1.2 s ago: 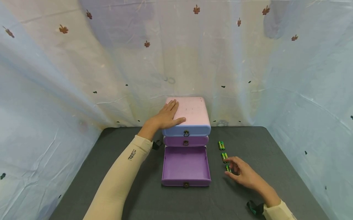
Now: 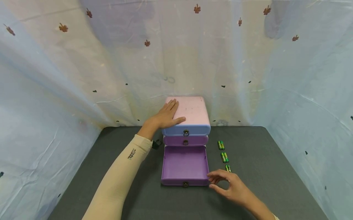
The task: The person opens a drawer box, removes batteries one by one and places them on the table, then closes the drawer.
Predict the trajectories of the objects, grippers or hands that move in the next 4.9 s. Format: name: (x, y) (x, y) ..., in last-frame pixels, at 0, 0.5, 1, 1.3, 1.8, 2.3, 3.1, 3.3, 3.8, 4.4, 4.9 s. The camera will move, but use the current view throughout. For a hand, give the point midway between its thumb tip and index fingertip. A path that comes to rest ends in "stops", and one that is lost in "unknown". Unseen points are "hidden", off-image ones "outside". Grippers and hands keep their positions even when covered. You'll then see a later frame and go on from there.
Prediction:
right hand: (206, 182) (198, 193) (191, 196) (190, 195) (187, 195) (187, 195) (185, 193) (184, 192) (183, 191) (183, 187) (183, 184)

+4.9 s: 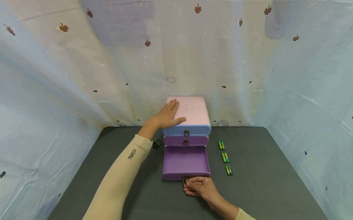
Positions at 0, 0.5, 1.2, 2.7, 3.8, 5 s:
purple drawer with ring pull: (186, 164) (186, 161) (186, 158) (186, 154) (186, 151) (186, 149)
right hand: (183, 184) (183, 178) (182, 171) (182, 160) (183, 155) (183, 154)

